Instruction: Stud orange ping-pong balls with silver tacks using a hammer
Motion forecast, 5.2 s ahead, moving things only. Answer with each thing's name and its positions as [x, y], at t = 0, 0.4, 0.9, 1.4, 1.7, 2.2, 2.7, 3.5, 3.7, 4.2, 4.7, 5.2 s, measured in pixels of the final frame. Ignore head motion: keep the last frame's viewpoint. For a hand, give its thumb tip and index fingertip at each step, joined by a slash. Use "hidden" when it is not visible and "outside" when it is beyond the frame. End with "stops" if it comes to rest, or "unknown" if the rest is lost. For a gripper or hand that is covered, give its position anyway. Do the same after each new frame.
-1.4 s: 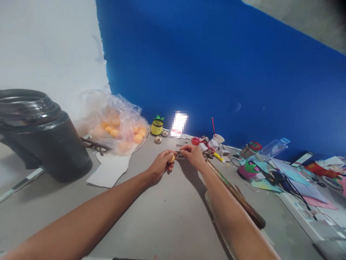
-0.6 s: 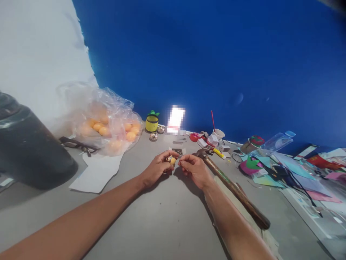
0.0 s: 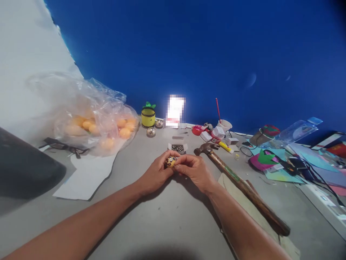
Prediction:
silver tack: [174, 165] [177, 164] [181, 161] [182, 160] [183, 160] [183, 159] [182, 160] [182, 162] [183, 161] [186, 160] [181, 163] [179, 169]
left hand: [178, 169]/[181, 160] [176, 172]/[181, 162] [175, 159]/[176, 152] [172, 155]/[177, 152] [175, 156]/[176, 154] [180, 165]/[175, 156] [183, 169]/[178, 157] [183, 172]/[182, 157] [182, 170]/[181, 156] [183, 169]/[181, 160] [184, 168]/[183, 163] [183, 172]/[179, 171]
right hand: [174, 167]/[175, 167] [175, 165]/[178, 164] [181, 161]/[183, 161] [183, 160]/[185, 160] [184, 159]/[187, 160] [184, 159]/[186, 160] [183, 161]/[185, 161] [184, 162]/[186, 163] [184, 162]/[186, 162] [189, 161]/[189, 160] [181, 165]/[183, 164] [179, 170]/[180, 168]

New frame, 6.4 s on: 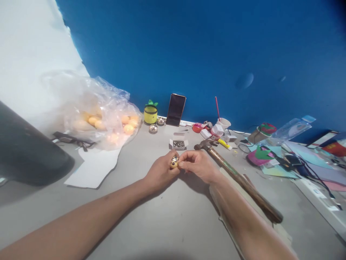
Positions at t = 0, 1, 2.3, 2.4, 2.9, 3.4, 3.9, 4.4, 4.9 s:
silver tack: [178, 165] [182, 159] [178, 161] [178, 161] [177, 161] [174, 162] stops
left hand: [181, 167]/[176, 165] [177, 166]/[176, 164] [180, 164]/[175, 160] [181, 164]/[176, 160] [178, 164]/[176, 162] [175, 167]/[174, 163] [174, 168]/[173, 163] [175, 165]/[172, 162] [177, 165]/[172, 162]
right hand: [178, 166]/[180, 166] [180, 158]/[183, 159] [177, 160]/[179, 161] [177, 161]/[178, 162] [176, 162]/[178, 162] [172, 164]/[177, 164] [171, 164]/[176, 164] [171, 162]/[177, 161] [169, 162]/[180, 157]

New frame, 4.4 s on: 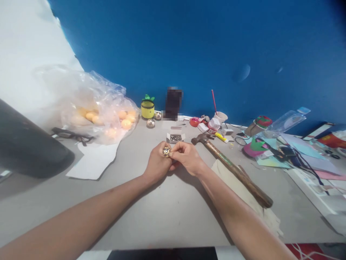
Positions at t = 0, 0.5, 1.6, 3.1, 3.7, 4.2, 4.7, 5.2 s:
orange ping-pong ball studded with tacks: [167, 151] [166, 152] [167, 152] [168, 147] [164, 143] [164, 145] [165, 148] [163, 145]
claw hammer with wooden handle: [229, 166] [229, 166] [229, 166] [236, 170] [233, 158] [224, 157] [221, 160] [222, 159]
left hand: [171, 157]/[169, 155] [174, 157]/[169, 155] [177, 158]/[173, 154] [176, 147]/[175, 149] [174, 149]/[171, 142] [171, 151]/[172, 144] [171, 151]/[171, 143] [168, 152]/[169, 140]
right hand: [167, 155]/[173, 154] [165, 154]/[177, 150] [168, 153]/[175, 151] [202, 145]/[207, 144] [206, 135]/[210, 128] [187, 141]/[188, 140] [185, 142]/[185, 142] [185, 142]/[185, 142]

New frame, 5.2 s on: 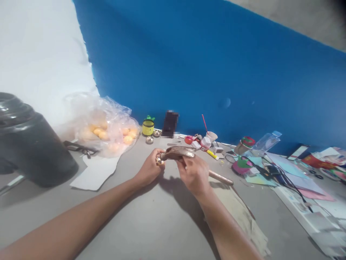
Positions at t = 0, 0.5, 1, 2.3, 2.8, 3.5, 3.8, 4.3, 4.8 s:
orange ping-pong ball studded with tacks: [159, 160] [164, 159] [162, 161] [162, 158] [163, 158] [168, 163] [171, 162] [169, 163] [159, 155]
claw hammer with wooden handle: [205, 171] [208, 171] [206, 173] [208, 174] [224, 184] [218, 182] stops
left hand: [164, 166]/[165, 156] [170, 166]/[169, 160] [170, 166]/[167, 161] [164, 167]/[168, 148] [171, 162]/[169, 159] [170, 160]/[175, 159] [172, 162]/[173, 160] [174, 166]/[173, 158] [164, 160]/[162, 153]
right hand: [178, 157]/[179, 157] [180, 157]/[181, 155] [180, 158]/[181, 156] [182, 159]/[183, 154] [198, 159]/[200, 156] [164, 170]/[164, 159] [171, 167]/[169, 160] [172, 167]/[169, 159] [179, 162]/[178, 161]

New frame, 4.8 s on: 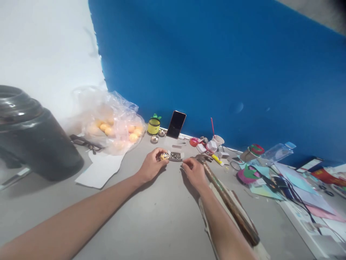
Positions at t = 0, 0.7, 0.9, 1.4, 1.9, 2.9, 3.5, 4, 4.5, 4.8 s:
orange ping-pong ball studded with tacks: [164, 156] [161, 155] [161, 154] [159, 158] [160, 158] [158, 157] [163, 163] [165, 161] [167, 160] [170, 163]
silver tack: hidden hidden hidden hidden hidden hidden [171, 160] [172, 164] [181, 164] [179, 165]
left hand: [169, 162]/[167, 154] [162, 152]/[164, 152] [162, 152]/[164, 151] [165, 151]/[163, 157] [164, 152]/[162, 156] [164, 152]/[161, 155] [173, 165]/[169, 166] [174, 160]/[172, 167] [168, 156]/[171, 156] [172, 159]/[174, 159]
right hand: [184, 164]/[182, 164] [183, 168]/[181, 169] [183, 168]/[181, 169] [182, 167]/[180, 169] [177, 154]/[176, 155] [176, 152]/[174, 153] [172, 160]/[172, 163] [174, 165]/[173, 167] [182, 163]/[183, 164] [181, 165]/[180, 166]

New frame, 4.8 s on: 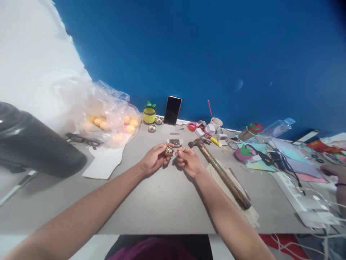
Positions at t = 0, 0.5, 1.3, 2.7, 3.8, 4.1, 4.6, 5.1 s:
left hand: [169, 146]/[172, 146] [173, 149]/[176, 147] stops
right hand: [178, 152]/[179, 152] [177, 154]/[178, 154] [174, 154]/[176, 154] stops

